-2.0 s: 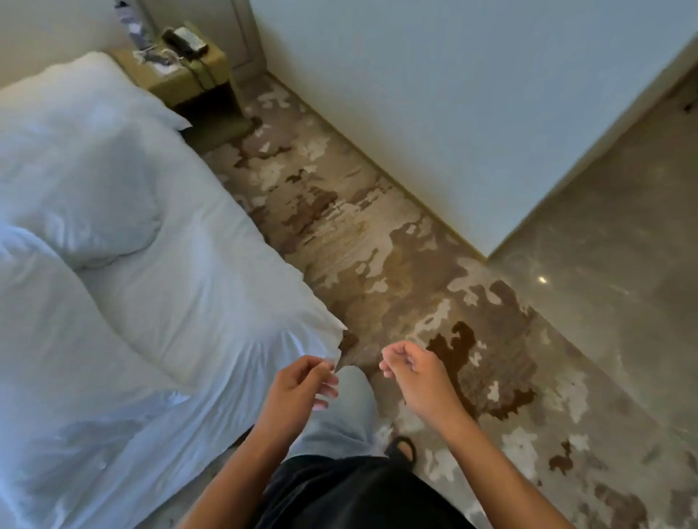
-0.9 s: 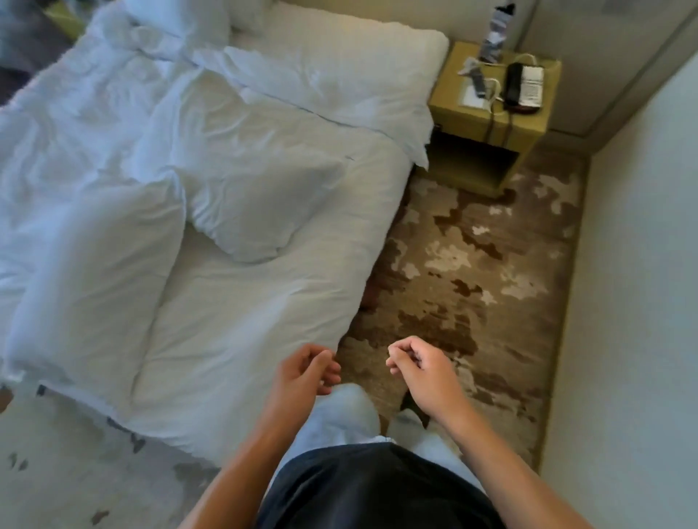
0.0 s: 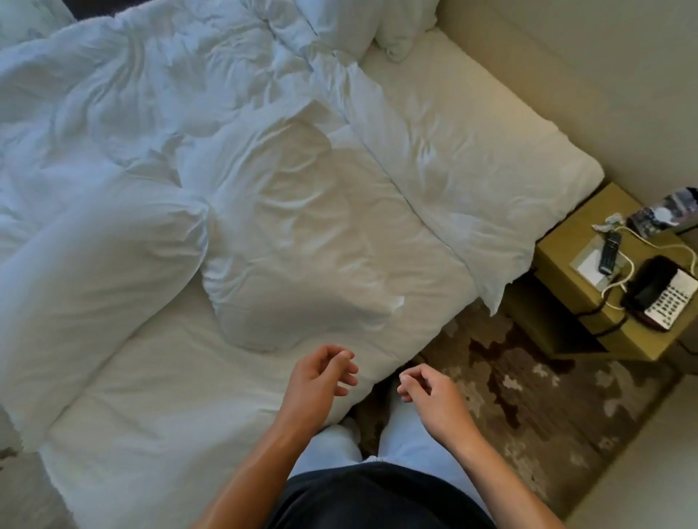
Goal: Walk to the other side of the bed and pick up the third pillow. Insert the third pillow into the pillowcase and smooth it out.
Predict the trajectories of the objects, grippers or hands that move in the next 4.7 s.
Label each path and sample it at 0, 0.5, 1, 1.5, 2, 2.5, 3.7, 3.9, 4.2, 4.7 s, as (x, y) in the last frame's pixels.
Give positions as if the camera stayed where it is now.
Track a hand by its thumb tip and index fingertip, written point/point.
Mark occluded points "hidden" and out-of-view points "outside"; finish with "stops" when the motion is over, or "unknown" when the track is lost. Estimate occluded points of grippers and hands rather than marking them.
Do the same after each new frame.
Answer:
large white pillow: (286, 229) (286, 229) (292, 229) (297, 222) (327, 223) (396, 217) (399, 238) (394, 245) (392, 244) (390, 251)
left hand: (343, 354)/(352, 361) (348, 248)/(339, 249) (344, 251)/(331, 249) (351, 252)/(340, 251) (385, 232)/(371, 215) (424, 177)/(416, 144) (396, 182)/(392, 178) (379, 178)/(371, 178) (358, 151)/(348, 158) (349, 169)/(342, 181)
right hand: (403, 377)/(398, 381) (361, 261)/(375, 251) (369, 249)/(371, 258) (380, 222)/(381, 239) (399, 183)/(415, 203) (520, 196)/(531, 224) (471, 225)/(461, 237) (473, 234)/(463, 243) (468, 241)/(459, 250) (481, 236)/(472, 240)

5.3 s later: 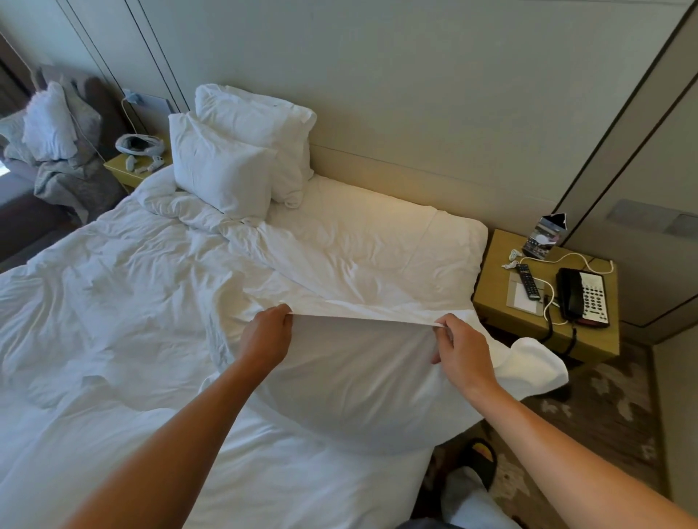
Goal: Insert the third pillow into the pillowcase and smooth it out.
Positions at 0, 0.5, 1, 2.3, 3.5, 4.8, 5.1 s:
large white pillow: (365, 371) (372, 339) (449, 248) (433, 174) (395, 206) stops
left hand: (283, 314)/(285, 330) (296, 246)/(306, 263) (407, 137)/(412, 154) (392, 89)/(395, 99) (351, 136)/(348, 134) (336, 142)/(339, 138) (336, 140)/(338, 146)
right hand: (440, 325)/(435, 337) (460, 250)/(456, 260) (576, 149)/(572, 159) (494, 109)/(493, 118) (441, 133)/(440, 139) (433, 136)/(432, 141) (434, 137)/(433, 143)

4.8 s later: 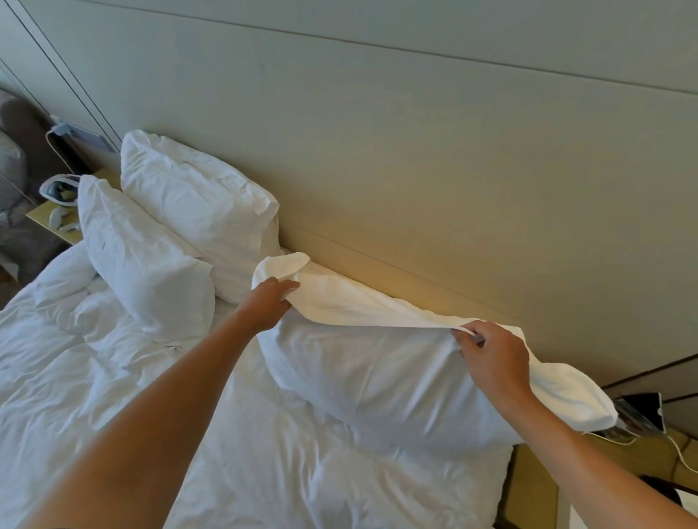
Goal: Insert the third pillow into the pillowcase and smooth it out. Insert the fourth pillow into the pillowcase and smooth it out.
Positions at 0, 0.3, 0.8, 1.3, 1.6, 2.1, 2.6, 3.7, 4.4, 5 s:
large white pillow: (387, 365) (386, 367) (374, 353) (374, 307) (386, 295) stops
left hand: (288, 298)/(296, 283) (288, 297)/(293, 300) (269, 256)/(279, 268) (275, 193)/(282, 208) (362, 277)/(345, 261) (401, 319)/(383, 300) (440, 348)/(418, 330) outside unknown
right hand: (460, 331)/(458, 341) (462, 334)/(460, 345) (453, 311)/(449, 329) (451, 238)/(445, 255) (442, 252)/(442, 242) (468, 323)/(462, 299) (504, 360)/(487, 337) outside unknown

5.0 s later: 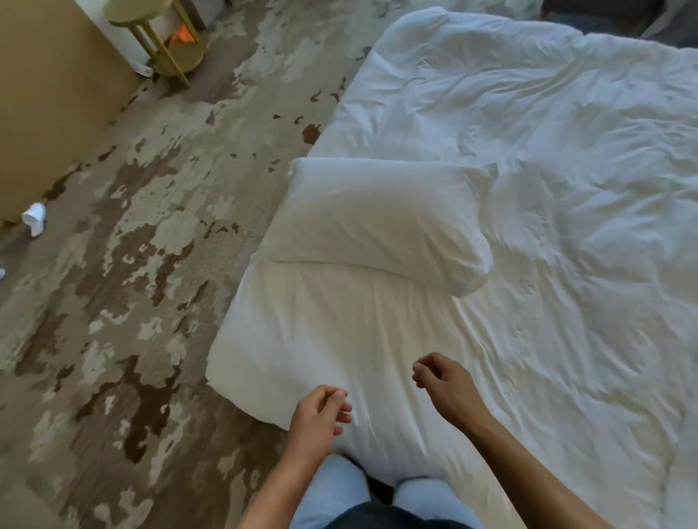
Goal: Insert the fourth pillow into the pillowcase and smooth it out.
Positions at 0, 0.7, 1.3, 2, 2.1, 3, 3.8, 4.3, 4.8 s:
smaller white pillow: (382, 220) (382, 220) (354, 222) (365, 232) (358, 244) (343, 275) (369, 330) outside outside
left hand: (339, 394)/(349, 400) (343, 170)/(338, 167) (353, 201)/(346, 195) (354, 199)/(348, 181) (352, 209)/(347, 189) (290, 254)/(286, 251) (322, 279)/(312, 281) (564, 516)/(546, 508) outside
right hand: (419, 367)/(414, 376) (370, 203)/(381, 198) (371, 171)/(386, 173) (361, 236)/(379, 226) (354, 251)/(374, 237) (386, 282)/(392, 288) (472, 355)/(465, 358) outside outside

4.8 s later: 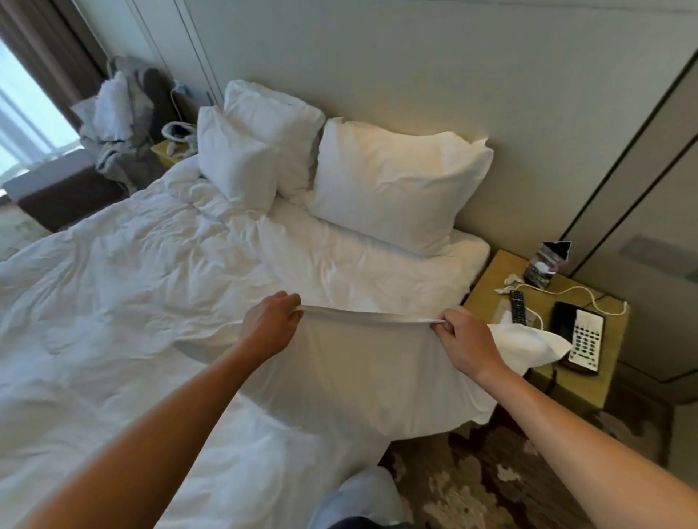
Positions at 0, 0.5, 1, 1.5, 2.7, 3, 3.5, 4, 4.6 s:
smaller white pillow: (371, 365) (388, 232) (386, 202) (351, 194) (341, 202) (339, 199) (356, 193) (363, 203) (362, 202)
left hand: (300, 309)/(294, 315) (335, 181)/(330, 185) (350, 170)/(348, 173) (322, 157)/(321, 161) (323, 187)/(323, 191) (311, 180)/(313, 188) (335, 165)/(332, 163) (358, 199)/(327, 204) (364, 191)/(342, 205)
right hand: (434, 325)/(441, 335) (449, 209)/(452, 220) (434, 192)/(432, 196) (388, 190)/(388, 191) (370, 195)/(376, 200) (361, 196)/(367, 198) (388, 174)/(391, 180) (388, 180)/(394, 168) (386, 177)/(395, 165)

